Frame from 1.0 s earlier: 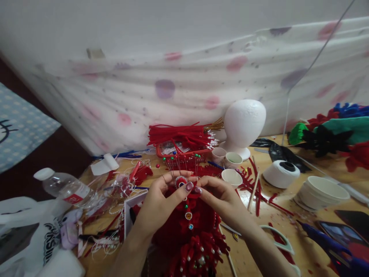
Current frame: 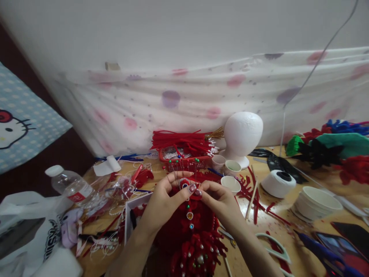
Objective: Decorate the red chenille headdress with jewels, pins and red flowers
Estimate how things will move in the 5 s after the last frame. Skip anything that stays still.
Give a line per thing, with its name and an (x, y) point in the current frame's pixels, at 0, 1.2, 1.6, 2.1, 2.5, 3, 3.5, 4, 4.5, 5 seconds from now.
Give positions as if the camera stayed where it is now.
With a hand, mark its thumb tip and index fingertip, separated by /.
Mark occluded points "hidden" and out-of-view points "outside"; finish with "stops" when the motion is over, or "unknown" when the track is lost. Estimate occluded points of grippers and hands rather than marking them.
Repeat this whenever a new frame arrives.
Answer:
wooden stick: (227, 265) (226, 264) (231, 267) (237, 245) (221, 241) (219, 243) (217, 247) (219, 244) (218, 244) (225, 243)
left hand: (195, 186)/(192, 174) (194, 189)/(190, 180) (194, 191)/(190, 180) (195, 188)/(191, 180) (191, 188)/(189, 180) stops
right hand: (193, 192)/(198, 196) (233, 248)/(230, 254) (237, 268)/(237, 276) (252, 256)/(241, 249) (239, 250)/(228, 247) (238, 250)/(225, 247) (235, 251)/(225, 256) (234, 248)/(228, 258) (236, 243)/(229, 254) (241, 241)/(235, 257)

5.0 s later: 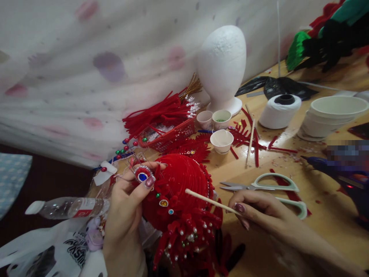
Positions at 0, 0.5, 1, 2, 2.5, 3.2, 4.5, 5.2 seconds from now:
wooden stick: (222, 205) (220, 200) (220, 200) (321, 153) (244, 215) (226, 161) (186, 163) (189, 157)
right hand: (233, 205)/(233, 217) (228, 201)/(235, 217) (223, 204)/(233, 215) (319, 157)/(293, 169) (233, 212)/(215, 215) (212, 168)/(205, 178) (184, 149)/(189, 164) (190, 148)/(191, 160)

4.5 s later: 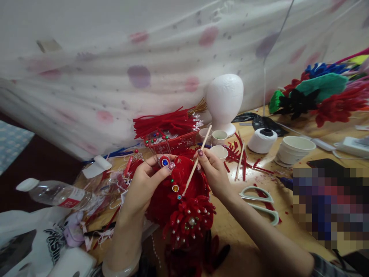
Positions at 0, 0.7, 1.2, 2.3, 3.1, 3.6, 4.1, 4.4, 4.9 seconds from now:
wooden stick: (197, 161) (200, 157) (200, 164) (218, 156) (222, 154) (197, 168) (193, 167) stops
left hand: (174, 165)/(174, 157) (174, 165)/(175, 157) (172, 166)/(174, 159) (173, 165)/(174, 158) (173, 161)/(166, 151) (174, 167)/(168, 155) (175, 166)/(166, 160) (174, 164)/(166, 158) (174, 167)/(164, 161)
right hand: (199, 149)/(198, 163) (203, 149)/(201, 160) (199, 160)/(197, 167) (220, 146)/(217, 157) (215, 154)/(215, 165) (183, 171)/(182, 177) (183, 172)/(186, 183) (187, 177)/(185, 181) (186, 171)/(188, 177)

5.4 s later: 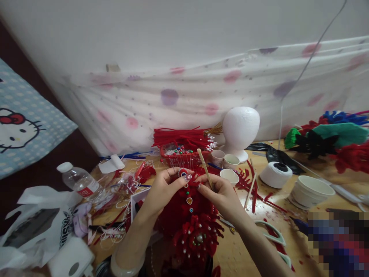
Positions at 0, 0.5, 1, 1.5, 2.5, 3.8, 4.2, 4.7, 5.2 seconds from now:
wooden stick: (209, 181) (207, 178) (199, 172) (196, 174) (200, 167) stops
left hand: (192, 178)/(191, 173) (173, 159)/(187, 174) (173, 164)/(178, 174) (173, 164)/(175, 173) (175, 165)/(177, 168) (175, 179)/(172, 177) (176, 178)/(168, 179) (173, 178)/(169, 177) (173, 178)/(175, 173)
right hand: (195, 184)/(195, 186) (194, 184)/(193, 185) (187, 185)/(187, 186) (187, 186)/(183, 186) (187, 176)/(188, 181) stops

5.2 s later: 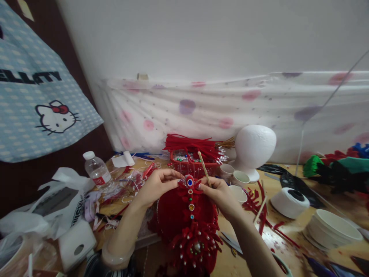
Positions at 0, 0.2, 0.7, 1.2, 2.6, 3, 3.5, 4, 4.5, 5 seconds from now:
wooden stick: (208, 178) (208, 178) (208, 178) (208, 178) (209, 178) (208, 178) (208, 179) (220, 175) (256, 208) (240, 193)
left hand: (183, 183)/(185, 179) (182, 182)/(185, 171) (177, 173)/(175, 156) (181, 175)/(176, 156) (185, 194)/(184, 175) (180, 199)/(183, 181) (183, 198)/(183, 183) (185, 197)/(183, 183) (173, 199)/(168, 190) (177, 186)/(173, 179)
right hand: (194, 186)/(196, 189) (193, 187)/(197, 189) (193, 186)/(196, 189) (193, 186)/(196, 189) (195, 192)/(201, 191) (193, 193)/(199, 191) (196, 189)/(197, 191) (211, 173)/(206, 181) (241, 201)/(234, 204) (215, 194)/(214, 195)

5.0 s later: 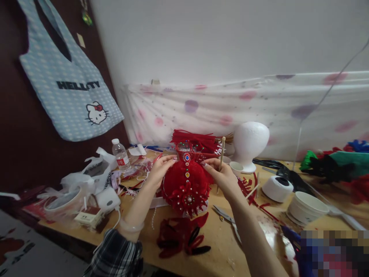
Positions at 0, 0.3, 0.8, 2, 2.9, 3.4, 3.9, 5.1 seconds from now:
wooden stick: (221, 163) (199, 129) (177, 129) (209, 169) (221, 175) (204, 186) (202, 189) (203, 181)
left hand: (178, 160)/(176, 157) (184, 155)/(181, 149) (181, 154)/(180, 151) (186, 173)/(178, 160) (185, 177)/(175, 159) (189, 175)/(178, 156) (189, 176)/(178, 159) (174, 175)/(173, 172)
right hand: (203, 162)/(204, 166) (187, 141)/(186, 143) (182, 144)/(180, 144) (191, 178)/(201, 178) (203, 178)/(202, 183) (199, 184)/(197, 181) (199, 183)/(196, 183) (198, 180)/(195, 181)

